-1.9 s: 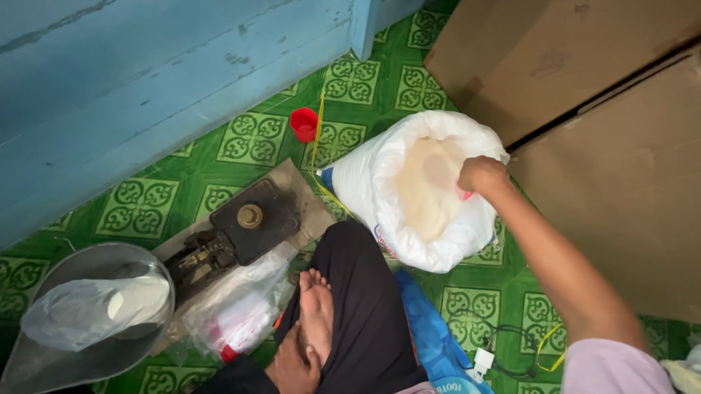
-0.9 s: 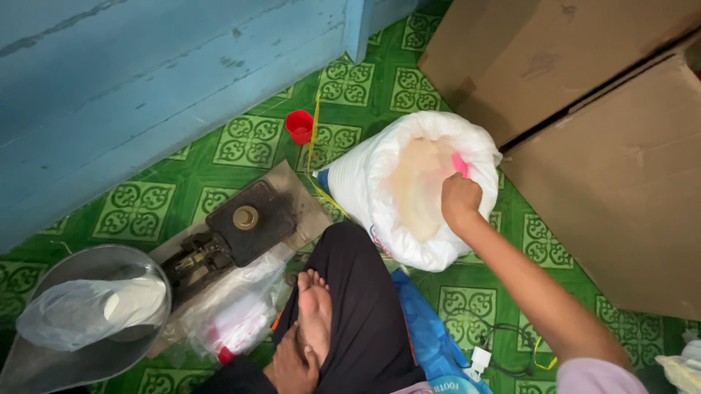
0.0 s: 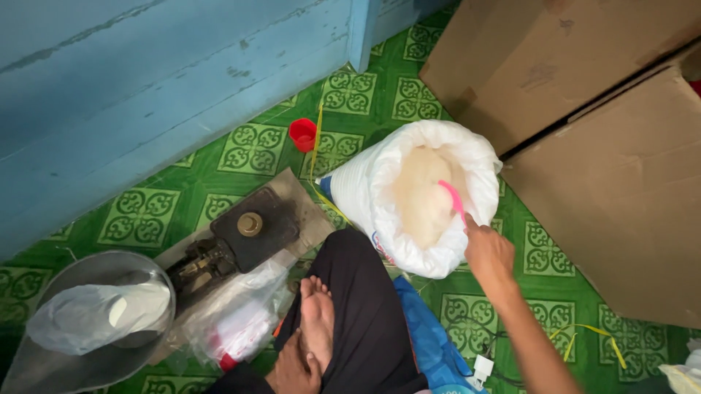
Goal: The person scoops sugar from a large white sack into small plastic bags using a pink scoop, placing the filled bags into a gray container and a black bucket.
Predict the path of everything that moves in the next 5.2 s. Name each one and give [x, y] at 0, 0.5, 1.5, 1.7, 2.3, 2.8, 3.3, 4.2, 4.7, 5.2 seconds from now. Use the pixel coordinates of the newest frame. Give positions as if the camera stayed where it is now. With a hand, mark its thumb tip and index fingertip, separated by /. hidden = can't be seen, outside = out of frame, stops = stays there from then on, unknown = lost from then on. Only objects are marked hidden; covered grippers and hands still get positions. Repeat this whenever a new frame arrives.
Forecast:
pink plastic scoop: [453, 198] [444, 209] [434, 213] [430, 213] [435, 217] [440, 215] [406, 224] [125, 366] [68, 357] [41, 357]
left hand: [311, 354]/[297, 331] [310, 353]/[298, 331] [312, 353]/[297, 332] [312, 353]/[298, 331] [313, 353]/[299, 331] [310, 355]/[296, 334] [206, 379]/[198, 371] [195, 388]/outside [198, 383]/[194, 393] [203, 374]/[196, 389]
right hand: [471, 234]/[467, 214] [458, 243]/[456, 225] [448, 241]/[450, 226] [448, 240]/[446, 229] [446, 245]/[451, 229] [455, 244]/[461, 227] [444, 238]/[436, 222] [166, 368]/[146, 342] [99, 362]/[85, 334] [63, 363]/[64, 331]

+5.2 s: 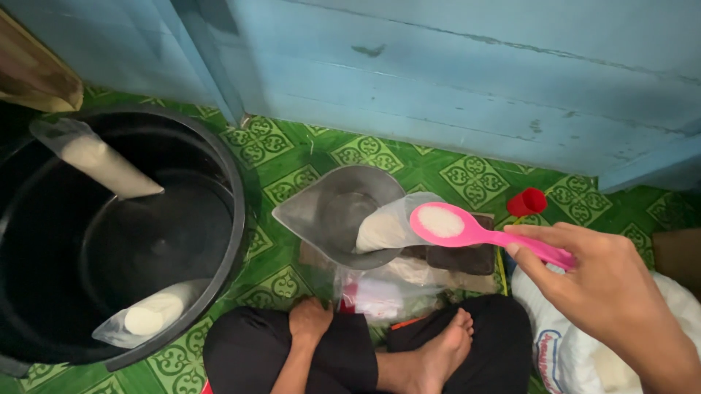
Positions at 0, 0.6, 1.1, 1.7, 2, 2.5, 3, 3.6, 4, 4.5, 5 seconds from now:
pink plastic scoop: [480, 234] [463, 226] [451, 222] [434, 220] [419, 219] [413, 223] [414, 218] [522, 238] [640, 286] [698, 380] outside
left hand: [331, 303]/[315, 309] [333, 303]/[319, 311] [333, 303]/[319, 311] [332, 303]/[321, 313] [333, 302]/[321, 310] [331, 302]/[319, 310] [333, 304]/[320, 313] [330, 305]/[317, 314] [346, 319]/[320, 316] outside/[488, 324] [487, 353]/[474, 319]
right hand: [519, 254]/[512, 232] [493, 238]/[488, 225] [479, 227]/[477, 217] [463, 220]/[461, 216] [445, 221]/[442, 213] [434, 231]/[430, 215] [444, 235]/[434, 222] [563, 267]/[556, 233] [686, 330]/[687, 302] outside outside

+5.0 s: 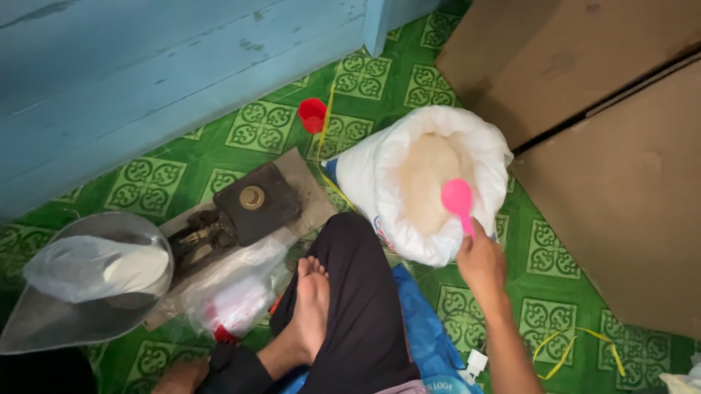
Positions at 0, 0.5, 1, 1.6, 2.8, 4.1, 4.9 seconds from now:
pink plastic scoop: [461, 206] [436, 188] [449, 201] [440, 200] [444, 203] [178, 280] [46, 280]
left hand: [312, 291]/[301, 264] [304, 278]/[300, 261] [304, 274]/[301, 261] [301, 278]/[299, 262] [307, 283]/[299, 263] [257, 293]/[257, 294] [209, 338]/[182, 355]
right hand: [470, 239]/[473, 218] [442, 221]/[442, 199] [461, 229]/[460, 214] [461, 228]/[454, 220] [464, 231]/[463, 216] [214, 288]/[195, 264] [48, 283]/[54, 258]

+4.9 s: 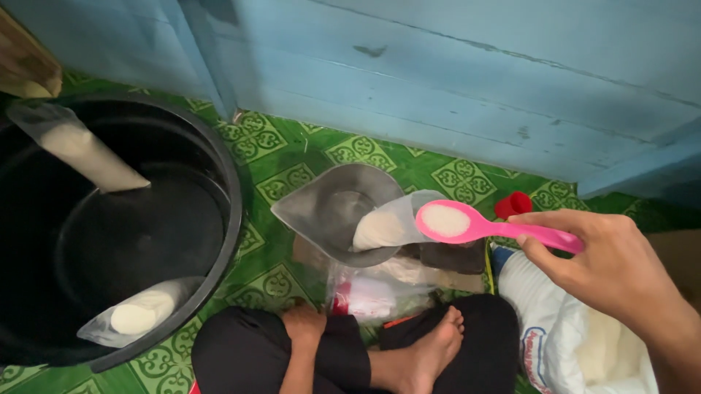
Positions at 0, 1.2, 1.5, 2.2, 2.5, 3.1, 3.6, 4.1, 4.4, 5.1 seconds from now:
pink plastic scoop: [486, 228] [444, 221] [484, 223] [690, 372] outside [615, 372] [615, 372] hidden hidden hidden
left hand: [327, 305]/[295, 300] [321, 305]/[298, 304] [320, 304]/[297, 303] [474, 350]/[463, 318] [484, 354]/[470, 318] [425, 350]/[414, 317] [338, 358]/[323, 341] outside outside outside
right hand: [532, 242]/[516, 222] [473, 239]/[461, 215] [523, 243]/[507, 217] outside outside [594, 341]/[602, 323] [363, 347]/[356, 336] outside/[182, 390] outside/[197, 385] outside

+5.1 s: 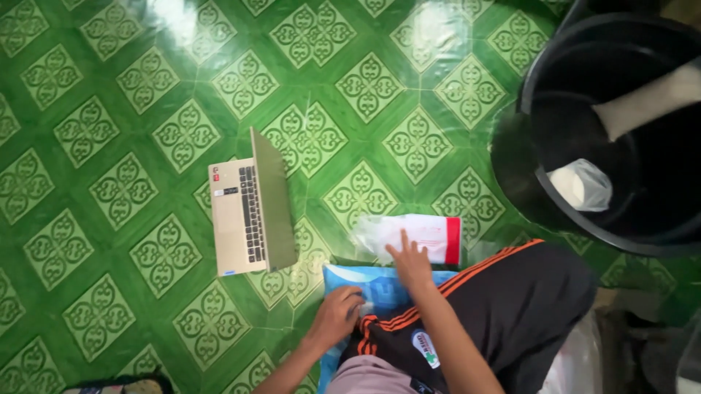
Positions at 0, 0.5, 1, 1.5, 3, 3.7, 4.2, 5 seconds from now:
pack of plastic bags with red edge: [411, 239] [411, 239] [408, 236] [409, 237] [490, 237] [468, 219] [432, 224] [445, 224]
left hand: [358, 304]/[362, 301] [270, 297]/[271, 292] [241, 253]/[233, 243] [251, 260]/[242, 263] [252, 261]/[242, 263] [253, 261]/[243, 265] [252, 261]/[242, 265] [271, 210]/[266, 212]
right hand: [402, 258]/[388, 243] [406, 245]/[380, 228] [407, 255]/[411, 236] [406, 257]/[411, 236] [520, 217]/[507, 209] [489, 217]/[480, 215] [427, 239]/[424, 224] [439, 233]/[436, 230]

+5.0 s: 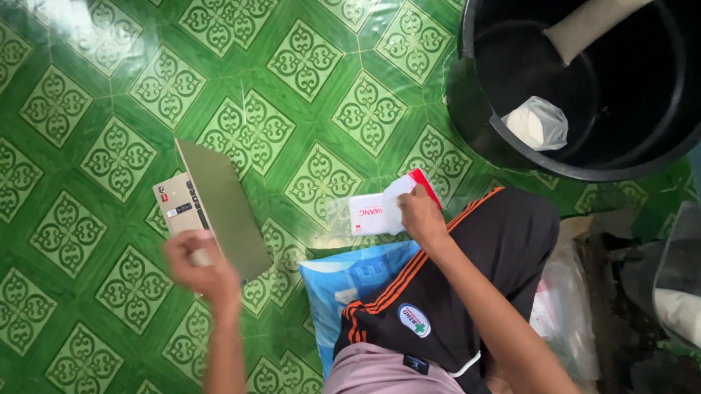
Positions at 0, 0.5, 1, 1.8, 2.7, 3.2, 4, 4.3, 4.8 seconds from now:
pack of plastic bags with red edge: [409, 193] [412, 191] [409, 193] [391, 202] [391, 202] [393, 200] [423, 172] [413, 159] [461, 168]
pack of plastic bags with red edge: [368, 214] [368, 214] [368, 214] [368, 214] [368, 214] [424, 220] [446, 201] [435, 188] [473, 198]
left hand: [210, 230]/[204, 233] [408, 214]/[392, 195] [383, 208]/[380, 206] [355, 213]/[355, 212] [346, 207]/[334, 202] [352, 199]/[352, 208] [396, 170]/[383, 168] [387, 160]/[369, 162] [464, 212]/[465, 197]
right hand: [403, 205]/[400, 202] [409, 206]/[410, 202] [402, 223]/[391, 213] [392, 252]/[390, 237] [392, 250]/[391, 236] [391, 250]/[392, 237] [396, 251]/[397, 244] [401, 249]/[401, 244] [500, 238]/[512, 207]

